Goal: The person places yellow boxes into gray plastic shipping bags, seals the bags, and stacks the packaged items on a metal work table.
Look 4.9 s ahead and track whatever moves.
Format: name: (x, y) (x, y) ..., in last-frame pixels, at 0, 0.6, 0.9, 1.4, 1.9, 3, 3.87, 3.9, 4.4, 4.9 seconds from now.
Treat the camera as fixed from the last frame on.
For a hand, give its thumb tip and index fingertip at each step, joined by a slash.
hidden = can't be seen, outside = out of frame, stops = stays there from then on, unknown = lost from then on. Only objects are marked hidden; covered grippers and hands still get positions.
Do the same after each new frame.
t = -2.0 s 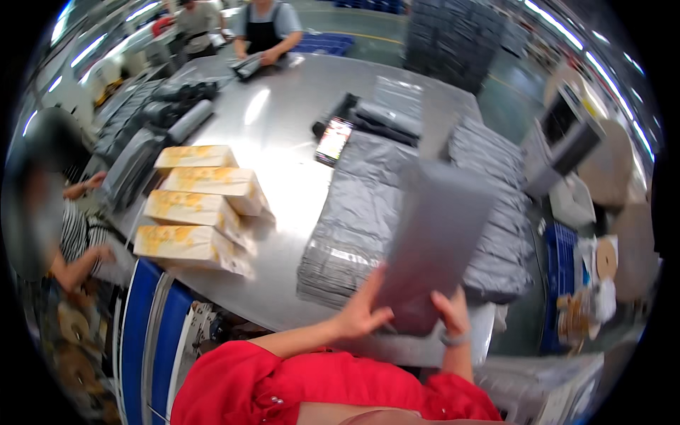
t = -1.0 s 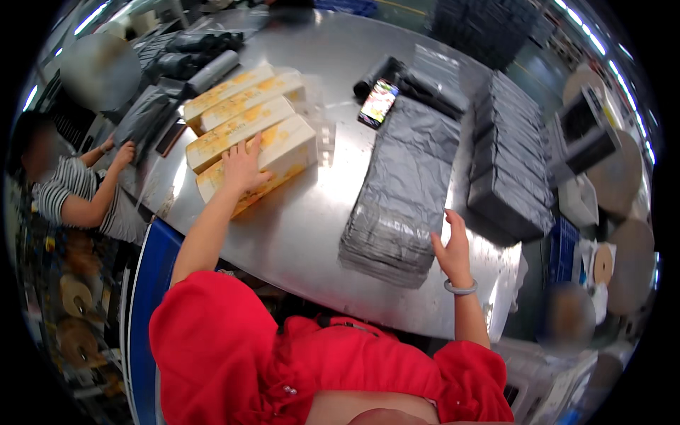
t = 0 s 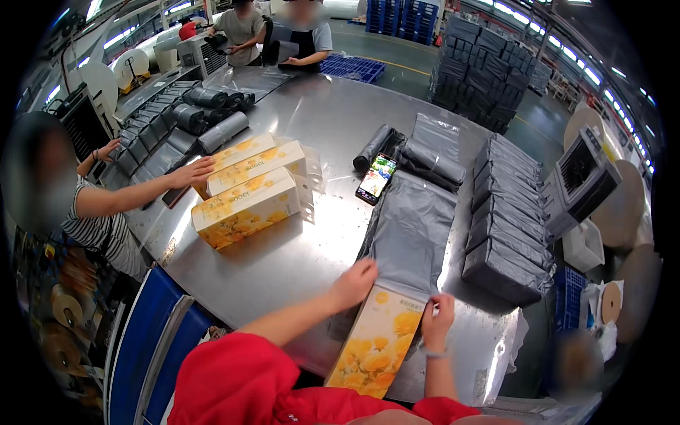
gray plastic shipping bag: (409, 239) (378, 313) (394, 277) (388, 285) (396, 272) (489, 291) (503, 295) stops
yellow floral box: (246, 208) (246, 208) (246, 208) (246, 208) (246, 208) (246, 208) (356, 285) (369, 304) (373, 342) (373, 342)
gray plastic shipping bag: hidden hidden hidden hidden hidden (426, 278) (426, 278) (426, 278) (419, 249) (389, 323)
left hand: (372, 277)/(374, 273) (325, 364)/(322, 359) (367, 363)/(358, 358) (301, 384)/(304, 380) (334, 334)/(341, 333) (382, 305)/(392, 278) (329, 293)/(330, 266) (337, 307)/(339, 281) (367, 269)/(366, 267) (320, 368)/(320, 363)
right hand: (432, 302)/(431, 299) (389, 382)/(394, 382) (402, 363)/(405, 362) (400, 374)/(395, 365) (410, 352)/(405, 347) (511, 323)/(525, 287) (408, 331)/(421, 309) (401, 339)/(415, 316) (426, 295)/(427, 293) (386, 390)/(388, 387)

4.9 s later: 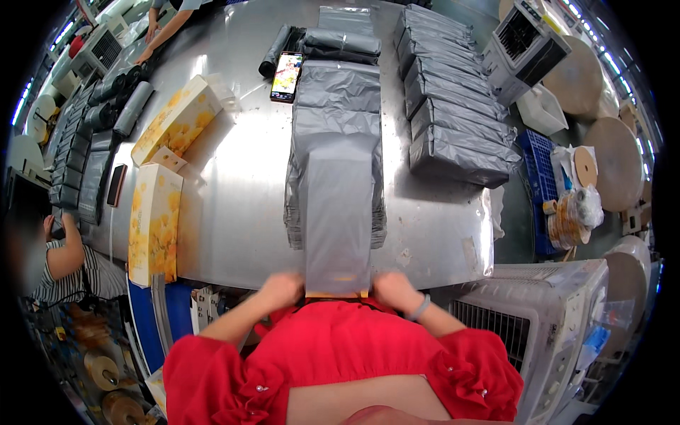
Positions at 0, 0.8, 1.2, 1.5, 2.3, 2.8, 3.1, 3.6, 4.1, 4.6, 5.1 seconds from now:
gray plastic shipping bag: (338, 212) (339, 171) (340, 169) (340, 157) (335, 138) (468, 189) stops
yellow floral box: (155, 223) (155, 223) (155, 223) (155, 223) (155, 223) (170, 201) (249, 184) (333, 239) (333, 239) hidden hidden
gray plastic shipping bag: hidden hidden hidden hidden hidden (334, 160) (334, 160) (335, 127) (337, 156) (336, 168) (333, 167)
left hand: (302, 286)/(301, 281) (322, 297)/(326, 290) (293, 264)/(305, 253) (298, 226)/(298, 224) (310, 156)/(312, 143) (181, 207)/(153, 181) (234, 194)/(224, 172) (304, 162)/(303, 163) (302, 223)/(297, 219) (326, 262)/(314, 262) (279, 324)/(276, 318)
right hand: (375, 286)/(377, 283) (385, 257)/(376, 247) (392, 240)/(374, 234) (394, 214)/(389, 213) (360, 158)/(363, 148) (495, 200)/(496, 172) (390, 199)/(394, 170) (373, 173)/(372, 167) (372, 220)/(373, 220) (374, 251)/(374, 247) (385, 255)/(380, 243)

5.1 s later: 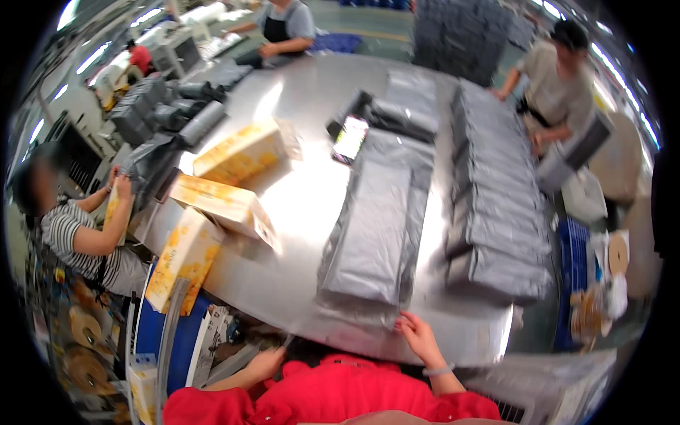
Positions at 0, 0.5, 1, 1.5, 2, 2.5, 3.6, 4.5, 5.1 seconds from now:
gray plastic shipping bag: (372, 234) (373, 217) (379, 210) (385, 206) (486, 296) (489, 249) (493, 243) stops
yellow floral box: (183, 260) (183, 260) (183, 260) (183, 260) (183, 260) (244, 235) (355, 304) (355, 304) (365, 279)
gray plastic shipping bag: hidden hidden hidden hidden (367, 223) (367, 223) (384, 199) (363, 210) (371, 228)
left hand: (283, 363)/(282, 356) (317, 289)/(321, 286) (345, 249)/(339, 253) (360, 226)/(356, 209) (261, 250)/(247, 216) (242, 234)/(237, 198) (348, 244)/(346, 234) (325, 262)/(322, 256) (327, 279)/(321, 276)
right hand: (402, 324)/(400, 312) (399, 303)/(392, 299) (406, 258)/(409, 269) (411, 238)/(415, 234) (511, 320)/(524, 282) (475, 240)/(484, 218) (407, 259)/(410, 256) (396, 266)/(398, 260) (400, 284)/(401, 280)

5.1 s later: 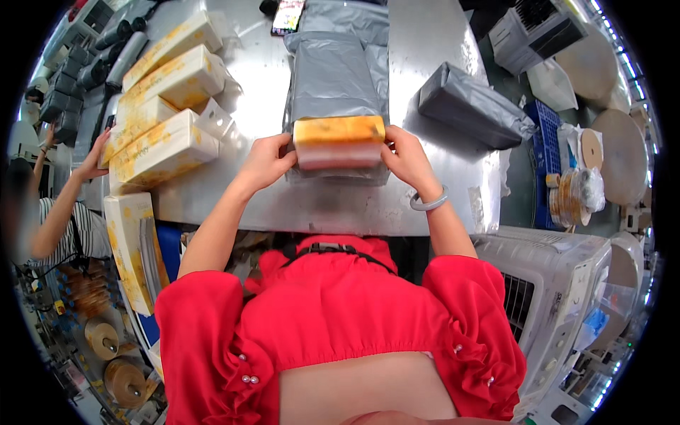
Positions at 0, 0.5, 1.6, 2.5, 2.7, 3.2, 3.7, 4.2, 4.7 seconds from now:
gray plastic shipping bag: (335, 83) (341, 96) (346, 104) (351, 77) (351, 72) (481, 140) (487, 125) stops
yellow floral box: (163, 151) (163, 151) (163, 151) (163, 151) (163, 151) (183, 108) (204, 105) (341, 155) (334, 181)
gray plastic shipping bag: hidden hidden hidden hidden hidden (337, 92) (337, 92) (333, 59) (344, 73)
left hand: (295, 154)/(287, 154) (309, 187)/(301, 188) (281, 265)/(282, 256) (315, 114)/(310, 118) (321, 94)/(314, 81) (206, 103)/(182, 82) (211, 121)/(228, 75) (313, 125)/(313, 123) (304, 111)/(303, 108)
right hand: (380, 145)/(380, 140) (372, 171)/(375, 168) (396, 200)/(388, 189) (381, 118)/(386, 124) (380, 85)/(380, 82) (519, 161)/(520, 125) (434, 146)/(440, 122) (385, 160)/(391, 144) (379, 125)/(382, 119)

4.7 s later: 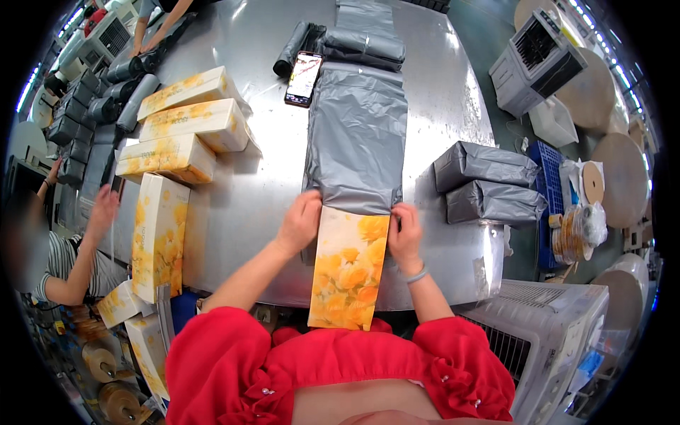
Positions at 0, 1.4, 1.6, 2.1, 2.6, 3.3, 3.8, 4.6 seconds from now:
gray plastic shipping bag: (359, 154) (357, 184) (358, 172) (357, 156) (444, 209) (486, 154) stops
yellow floral box: (159, 236) (159, 236) (159, 236) (159, 236) (159, 236) (182, 208) (358, 247) (347, 260)
gray plastic shipping bag: hidden hidden hidden hidden (347, 177) (347, 177) (347, 177) (355, 155)
left hand: (320, 197)/(319, 193) (263, 322)/(268, 309) (308, 259)/(318, 254) (316, 195)/(311, 191) (401, 276)/(410, 252) (176, 211)/(158, 195) (316, 229)/(318, 217) (318, 221)/(312, 220)
right hand: (392, 210)/(395, 206) (415, 268)/(401, 252) (396, 257)/(384, 252) (390, 197)/(395, 201) (463, 263)/(455, 228) (423, 170)/(429, 145) (404, 240)/(400, 224) (388, 224)/(391, 224)

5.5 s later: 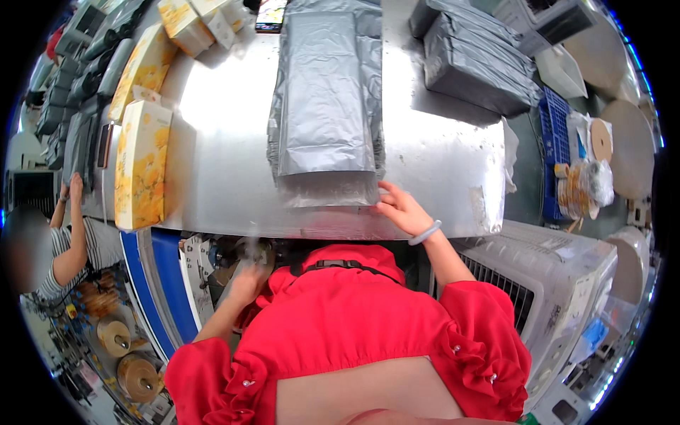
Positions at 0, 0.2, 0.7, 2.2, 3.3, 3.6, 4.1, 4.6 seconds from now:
gray plastic shipping bag: (324, 101) (320, 92) (334, 74) (482, 94) stops
yellow floral box: hidden hidden hidden (151, 324) (169, 118) (339, 170) (332, 182) (332, 182)
gray plastic shipping bag: hidden hidden hidden (306, 80) (306, 80) (306, 80) (323, 53) (320, 142)
left hand: (270, 260)/(272, 254) (268, 197)/(280, 189) (294, 117)/(289, 124) (132, 100)/(113, 92) (159, 124)/(151, 105) (288, 166)/(285, 142) (285, 108)/(284, 106) (285, 212)/(286, 206)
right hand: (385, 201)/(374, 184) (382, 177)/(364, 166) (368, 110)/(372, 124) (490, 255)/(502, 244) (391, 143)/(389, 135) (375, 152)/(376, 134) (370, 109)/(371, 102) (369, 217)/(371, 215)

